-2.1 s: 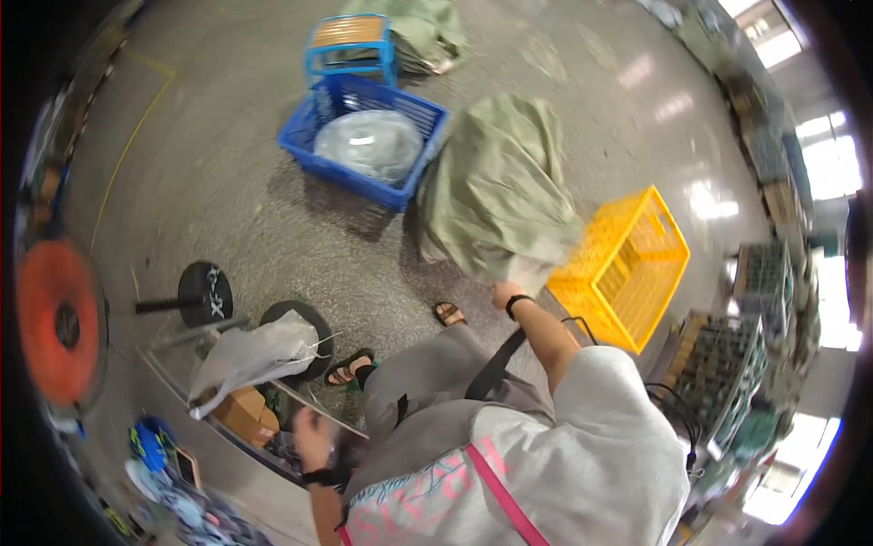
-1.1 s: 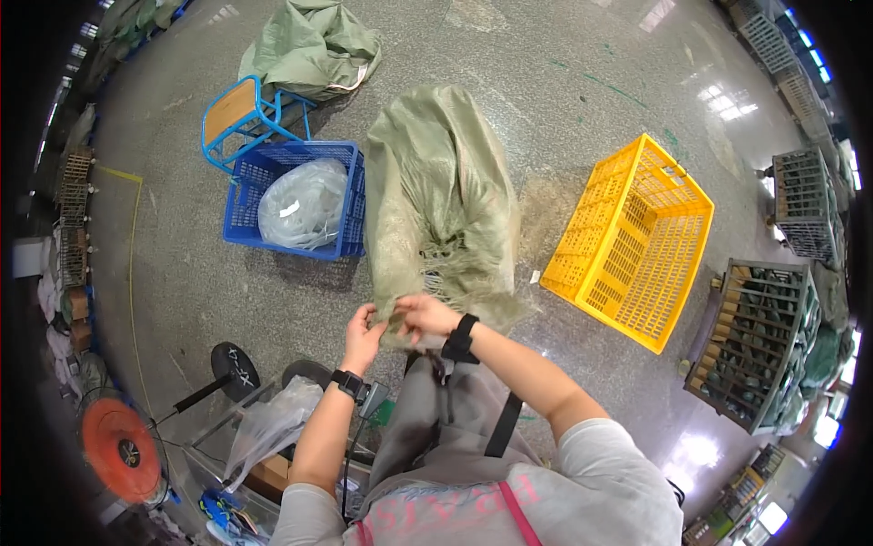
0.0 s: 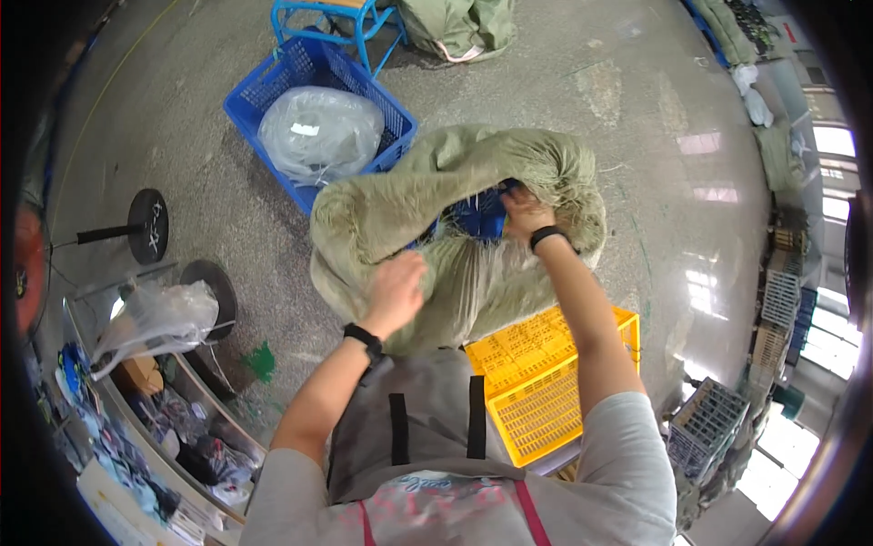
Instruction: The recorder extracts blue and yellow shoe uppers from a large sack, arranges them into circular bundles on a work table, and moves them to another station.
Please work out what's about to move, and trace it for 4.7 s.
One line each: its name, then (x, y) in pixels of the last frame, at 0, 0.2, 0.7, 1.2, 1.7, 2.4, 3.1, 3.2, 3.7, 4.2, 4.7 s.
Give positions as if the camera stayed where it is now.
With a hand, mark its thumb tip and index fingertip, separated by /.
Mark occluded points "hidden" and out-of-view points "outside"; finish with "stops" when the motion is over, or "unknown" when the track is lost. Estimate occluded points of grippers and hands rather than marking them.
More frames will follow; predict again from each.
large green woven sack: (457, 239) (438, 229) (441, 242) (445, 235) (426, 233) (426, 233) hidden hidden hidden hidden hidden
strung bundle of blue shoe uppers: hidden hidden hidden (393, 320) (420, 305) (471, 335) hidden hidden hidden outside outside
ring bundle of blue shoe uppers: (477, 212) (477, 212) (477, 212) (477, 212) (491, 280) (582, 266) (275, 414) (239, 426) (135, 450) hidden hidden
left hand: (407, 283)/(405, 255) (424, 289)/(419, 263) (413, 358)/(410, 350) (359, 296)/(358, 295) (412, 312)/(412, 304) (486, 319)/(475, 321) unknown
right hand: (508, 224)/(507, 191) (478, 275)/(477, 230) (482, 258)/(491, 245) (535, 235)/(529, 216) (556, 239)/(549, 237) (705, 271)/(700, 245) unknown

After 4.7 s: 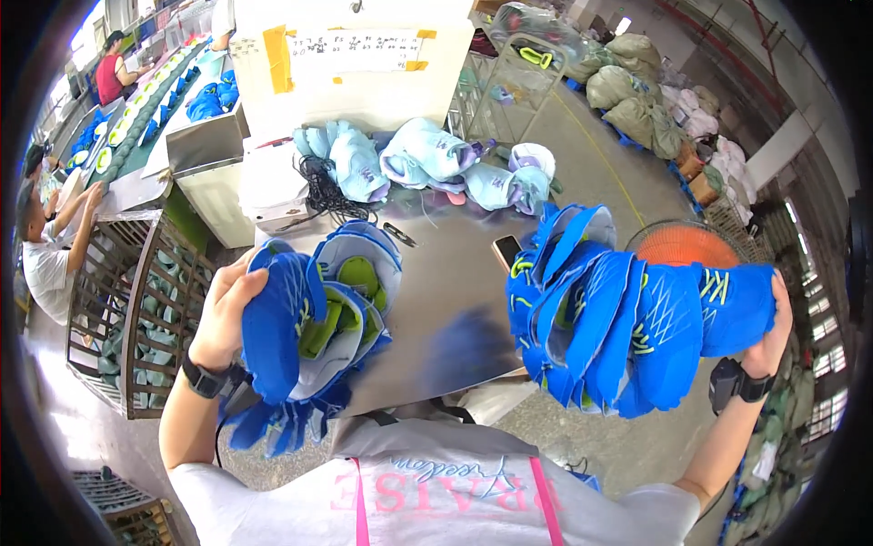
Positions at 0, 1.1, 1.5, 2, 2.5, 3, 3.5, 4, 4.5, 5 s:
strung bundle of blue shoe uppers: (311, 334) (279, 283) (292, 300) (310, 327) (303, 333) (305, 342) (324, 333) (323, 327) (315, 332) (314, 341)
stack of blue shoe uppers: hidden (371, 253) (385, 288) (423, 319) (420, 312) (425, 314) (436, 321) (434, 315) (423, 298) (423, 316)
ring bundle of blue shoe uppers: (621, 321) (554, 243) stops
black cord: hidden hidden hidden hidden hidden hidden hidden (374, 290) (378, 272) (363, 260)
left hand: (259, 268)/(282, 254) (323, 338)/(321, 295) (336, 373)/(357, 361) (362, 317)/(360, 312) (328, 294)/(328, 293) (359, 322)/(354, 290) (384, 318)/(379, 307) (381, 305)/(375, 301) (373, 297)/(366, 298) (350, 254)/(352, 261)
right hand: (775, 280)/(767, 266) (382, 327)/(354, 282) (418, 361)/(387, 356) (366, 284)/(352, 264) (366, 284)/(364, 284) (365, 311)/(368, 307) (405, 302)/(418, 300) (388, 282)/(388, 282) (442, 208)/(435, 216) (387, 271)/(389, 275)

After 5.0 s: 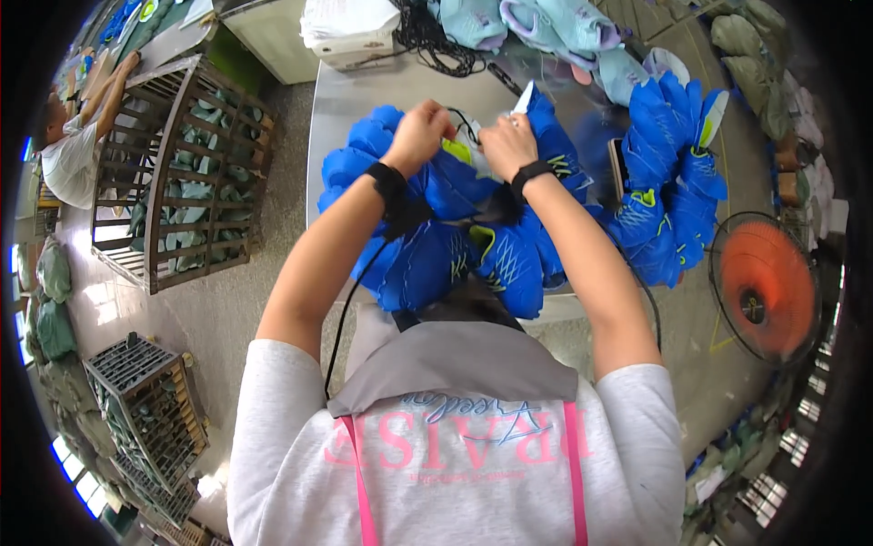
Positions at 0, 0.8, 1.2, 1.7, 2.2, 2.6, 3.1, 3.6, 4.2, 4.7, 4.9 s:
strung bundle of blue shoe uppers: (382, 218) (398, 203) (398, 203) (383, 194) (376, 175) (376, 174) (363, 167) (363, 178) (363, 178) hidden hidden
stack of blue shoe uppers: (532, 218) (553, 194) (553, 194) (553, 194) (545, 186) (555, 192) (555, 190) (562, 214) (578, 159) (168, 139) (143, 134)
black cord: (464, 123) (432, 85) (443, 76) (407, 110) (360, 161) (360, 161) (360, 161) hidden hidden hidden hidden
left hand: (447, 112)/(448, 120) (445, 35)/(443, 39) (456, 87)/(447, 64) (426, 129)/(426, 107) (497, 267)/(497, 218) (478, 259)/(492, 228) (428, 297)/(437, 287) (553, 148)/(541, 134) (532, 146)/(537, 89) (127, 197)/(133, 150) (103, 193)/(107, 151)
right hand: (488, 141)/(489, 146) (578, 84)/(584, 79) (434, 95)/(433, 97) (483, 27)/(477, 6) (508, 280)/(533, 248) (553, 293)/(556, 273) (563, 290)/(556, 274) (545, 287)/(599, 243) (564, 272)/(635, 217) (187, 240)/(130, 138) (145, 213)/(123, 109)

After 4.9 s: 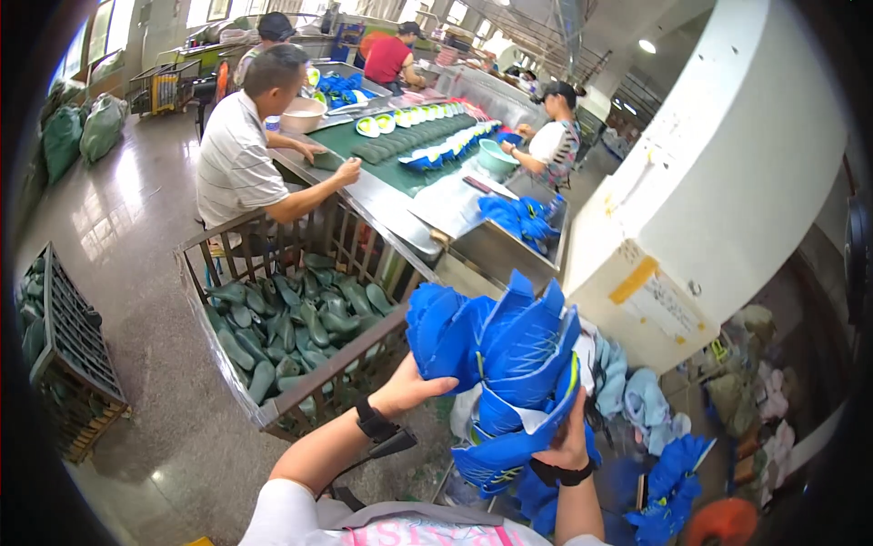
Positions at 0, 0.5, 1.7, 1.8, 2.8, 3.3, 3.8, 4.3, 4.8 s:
strung bundle of blue shoe uppers: hidden hidden hidden hidden (540, 484) (517, 495) (544, 485) (260, 440) (92, 444)
stack of blue shoe uppers: (507, 375) (539, 311) (526, 233) (529, 230) (522, 216) stops
black cord: hidden hidden hidden hidden (527, 467) (503, 475) (377, 492) (147, 441) (127, 392)
left hand: (460, 384)/(454, 335) (515, 290)/(511, 256) (512, 207)/(504, 187) (517, 209)/(511, 188) (587, 476)/(593, 482) (575, 479)/(577, 483) (593, 433)/(588, 433) (92, 414)/(100, 421) unknown
right hand: (532, 455)/(582, 384) (557, 349)/(592, 311) (614, 180)/(615, 164) (628, 185)/(630, 167) outside/(753, 532) outside/(547, 545) outside (435, 458)/(425, 464) (82, 341)/(85, 356)

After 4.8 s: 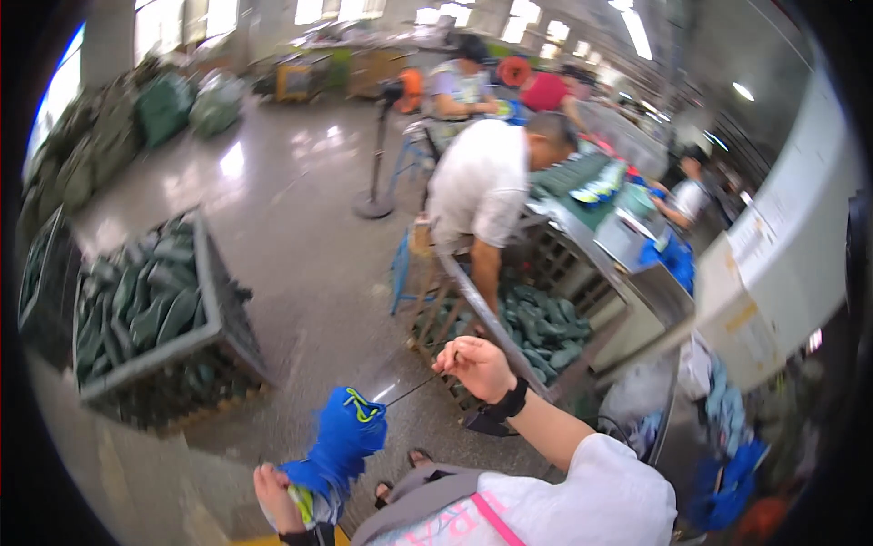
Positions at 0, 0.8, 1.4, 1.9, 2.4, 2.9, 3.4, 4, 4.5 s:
strung bundle of blue shoe uppers: (334, 450) (306, 266) (293, 165) (296, 126) (325, 115) (364, 96) (443, 65) (495, 65) (532, 96)
black cord: (412, 389) hidden hidden hidden hidden hidden (453, 70) (499, 66) (505, 97)
left hand: (265, 467)/(272, 473) (269, 275)/(273, 270) (290, 140)/(295, 141) (270, 109)/(272, 110) (314, 103)/(313, 106) (347, 98)/(345, 100) (437, 69)/(434, 72) (510, 73)/(507, 74) (527, 104)/(525, 105)
right hand: (462, 345)/(464, 360) (364, 275)/(368, 279) (326, 196)/(331, 201) (318, 148)/(322, 149) (333, 124)/(333, 129) (367, 90)/(368, 93) (455, 63)/(453, 63) (500, 61)/(499, 61) (507, 95)/(504, 96)

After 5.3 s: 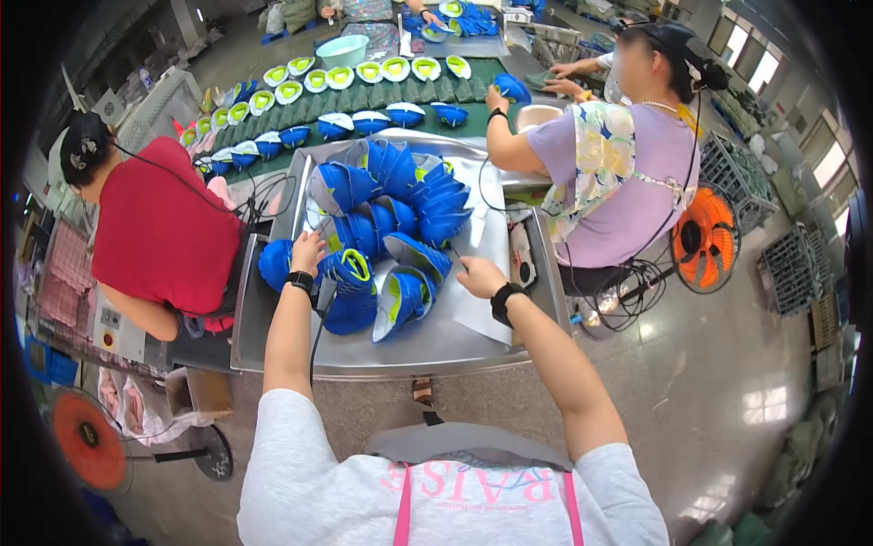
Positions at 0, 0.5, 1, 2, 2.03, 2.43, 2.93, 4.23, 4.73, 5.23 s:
strung bundle of blue shoe uppers: (398, 177) (414, 182) (410, 180) (442, 196) (442, 196) (442, 196) hidden hidden hidden hidden
black cord: (457, 259) (474, 264) (566, 368) (665, 448) (665, 448) hidden hidden (730, 162) (692, 114) (653, 79)
left hand: (325, 231)/(318, 225) (414, 185)/(420, 164) (386, 201)/(391, 178) (662, 441)/(652, 442) (665, 441)/(654, 443) (737, 412)/(730, 412) (765, 344)/(764, 346) (736, 167)/(732, 172) (693, 106)/(692, 110) (655, 78)/(653, 79)
right hand: (464, 275)/(467, 261) (484, 296)/(484, 285) (660, 513)/(663, 510) (675, 459)/(675, 458) (672, 457)/(673, 456) (717, 403)/(714, 400) (749, 362)/(744, 357) (731, 159)/(730, 158) (694, 120)/(692, 119) (672, 96)/(671, 98)

